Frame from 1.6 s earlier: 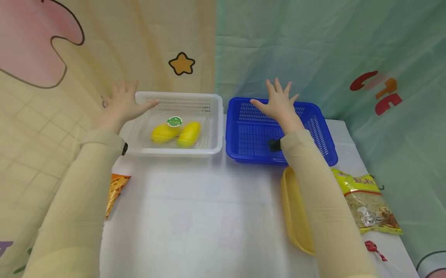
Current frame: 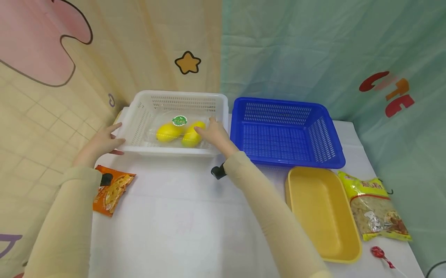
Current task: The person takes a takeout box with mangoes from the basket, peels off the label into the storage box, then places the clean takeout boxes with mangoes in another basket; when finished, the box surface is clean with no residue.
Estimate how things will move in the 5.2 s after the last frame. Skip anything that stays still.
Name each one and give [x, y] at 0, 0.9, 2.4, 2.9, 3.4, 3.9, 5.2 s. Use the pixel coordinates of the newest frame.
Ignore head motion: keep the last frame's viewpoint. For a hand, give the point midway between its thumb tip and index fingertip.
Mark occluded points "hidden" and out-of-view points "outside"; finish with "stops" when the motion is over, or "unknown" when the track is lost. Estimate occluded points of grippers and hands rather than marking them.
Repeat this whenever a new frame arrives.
clear plastic takeout box with two mangoes: [180, 129] [178, 127] [229, 203] stops
round green and white label sticker: [180, 120] [178, 118] [231, 193] stops
left hand: [119, 131] [117, 134] [117, 134] [117, 134] [118, 135] [115, 140] [195, 194]
right hand: [202, 122] [203, 125] [271, 199] [265, 207] stops

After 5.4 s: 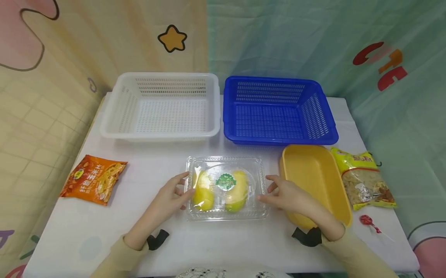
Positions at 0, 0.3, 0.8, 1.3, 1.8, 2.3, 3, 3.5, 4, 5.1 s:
round green and white label sticker: [226, 181] [226, 181] [226, 181] [226, 181] [226, 182] [227, 181] [288, 157] [299, 178] stops
right hand: [261, 186] [242, 166] [216, 180] [217, 183] [217, 183] [220, 179] [293, 155] [302, 175] [305, 176] [332, 121]

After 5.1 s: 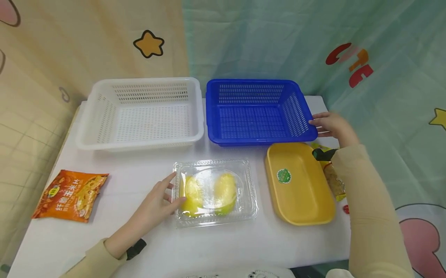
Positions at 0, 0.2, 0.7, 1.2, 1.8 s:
clear plastic takeout box with two mangoes: [214, 192] [214, 191] [213, 193] [229, 131] [253, 101]
left hand: [178, 187] [178, 187] [176, 184] [181, 123] [222, 86]

